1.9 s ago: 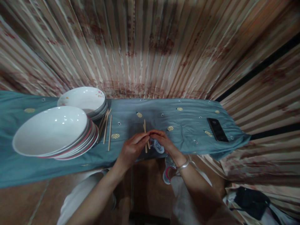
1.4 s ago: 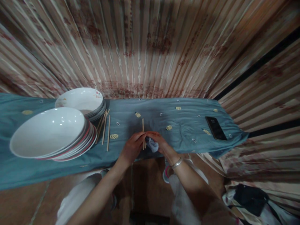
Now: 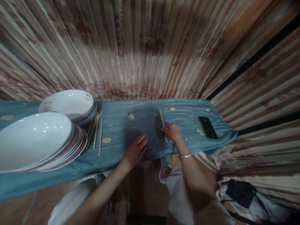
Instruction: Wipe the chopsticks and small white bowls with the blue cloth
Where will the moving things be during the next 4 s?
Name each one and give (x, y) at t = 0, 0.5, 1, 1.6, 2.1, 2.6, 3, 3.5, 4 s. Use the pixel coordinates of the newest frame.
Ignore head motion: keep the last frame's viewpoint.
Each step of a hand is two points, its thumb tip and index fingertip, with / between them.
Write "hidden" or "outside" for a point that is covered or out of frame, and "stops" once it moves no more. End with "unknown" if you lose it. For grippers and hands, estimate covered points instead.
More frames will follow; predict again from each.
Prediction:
pair of wooden chopsticks: (98, 134) (98, 134) (98, 134) (98, 134) (98, 134) (101, 133) (111, 137) (122, 138) (131, 135)
small blue cloth: (167, 136) hidden hidden (166, 141) (145, 151) (145, 152) (143, 153) (137, 154) (137, 147)
left hand: (145, 148)/(149, 140) (145, 146)/(148, 140) (143, 146)/(147, 139) (136, 144)/(140, 137) (116, 141)/(113, 131) (109, 145)/(109, 135) (107, 147)/(111, 139) (114, 147)/(118, 142) (127, 148)/(128, 143)
right hand: (163, 128)/(163, 129) (165, 128)/(167, 128) (169, 127)/(171, 128) (163, 127)/(163, 126) (137, 138)/(137, 137) (136, 138)/(136, 138) (134, 140)/(134, 140) (128, 142)/(126, 144) (128, 137)/(126, 137)

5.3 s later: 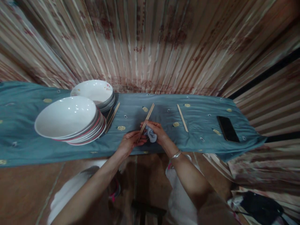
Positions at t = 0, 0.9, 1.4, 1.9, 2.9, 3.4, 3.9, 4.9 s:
pair of wooden chopsticks: (146, 121) (153, 117) (148, 114) (150, 114) (154, 118) (161, 126) (159, 120) (163, 125)
small blue cloth: (151, 134) (151, 126) (151, 122) (150, 123) (148, 126) (165, 116) (154, 124) (166, 116)
left hand: (143, 133)/(144, 133) (149, 131)/(149, 130) (145, 128)/(145, 128) (147, 128)/(147, 129) (150, 131)/(150, 134) (156, 137)/(155, 139) (153, 133)/(150, 134) (156, 136)/(155, 138)
right hand: (145, 121)/(142, 124) (153, 115)/(147, 122) (152, 122)/(152, 127) unknown

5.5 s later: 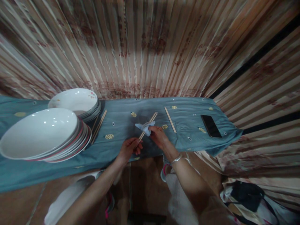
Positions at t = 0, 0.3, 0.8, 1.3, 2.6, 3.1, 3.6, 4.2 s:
pair of wooden chopsticks: (147, 128) (144, 126) (143, 125) (143, 125) (137, 124) (144, 131) (140, 128) (142, 129)
small blue cloth: (144, 129) (138, 134) (138, 133) (138, 132) (132, 132) (151, 119) (140, 127) (143, 126)
left hand: (142, 139)/(142, 142) (140, 138)/(139, 145) (140, 139)/(139, 142) (140, 139)/(139, 142) (133, 136)/(134, 144) (139, 142)/(140, 146) stops

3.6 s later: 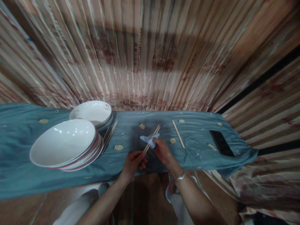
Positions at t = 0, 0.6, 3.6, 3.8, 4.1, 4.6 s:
pair of wooden chopsticks: (150, 141) (153, 142) (153, 143) (152, 141) (151, 141) (155, 145)
small blue cloth: (150, 139) (153, 139) (152, 143) (147, 147) (145, 149) (159, 137)
right hand: (152, 140)/(152, 141) (155, 139)/(155, 140) (154, 143)/(154, 143) (148, 148)/(148, 148) (147, 149)/(147, 150) (161, 137)/(161, 138)

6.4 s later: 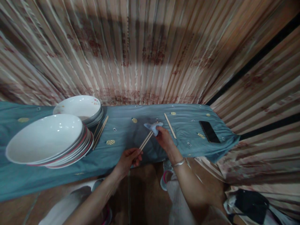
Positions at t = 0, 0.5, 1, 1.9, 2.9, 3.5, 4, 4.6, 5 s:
pair of wooden chopsticks: (147, 139) (148, 139) (145, 134) (148, 135) (145, 134) (142, 135) (142, 140) (142, 151) (144, 155)
small blue cloth: (153, 128) (155, 127) (143, 135) hidden hidden (138, 140) (141, 145) (142, 155) (142, 158)
left hand: (143, 150)/(142, 154) (143, 151)/(142, 154) (141, 148)/(141, 151) (143, 149)/(143, 153) (141, 148)/(142, 152) (140, 146)/(141, 150) (133, 141)/(132, 140) (130, 145)/(137, 138) (132, 146)/(138, 142)
right hand: (156, 127)/(156, 127) (156, 127)/(157, 126) (145, 136)/(145, 136) unknown

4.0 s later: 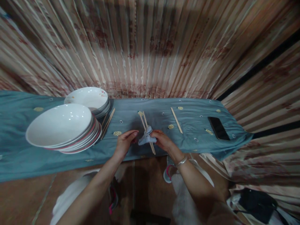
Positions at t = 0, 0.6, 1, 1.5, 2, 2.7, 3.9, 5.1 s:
pair of wooden chopsticks: (148, 133) (148, 143) (149, 146) (145, 139) (139, 140) (135, 138) stops
small blue cloth: (147, 137) (147, 147) (148, 150) (146, 144) (142, 150) (143, 155) (140, 156) (140, 156)
left hand: (139, 133)/(138, 132) (136, 137)/(143, 130) (138, 138)/(144, 134) (136, 132)/(136, 128) (138, 132)/(138, 132) (135, 129)/(132, 131) stops
right hand: (150, 136)/(149, 136) (148, 144)/(149, 146) (148, 147)/(149, 149) (147, 144)/(146, 145) (142, 148)/(142, 150) (143, 155)/(144, 156) stops

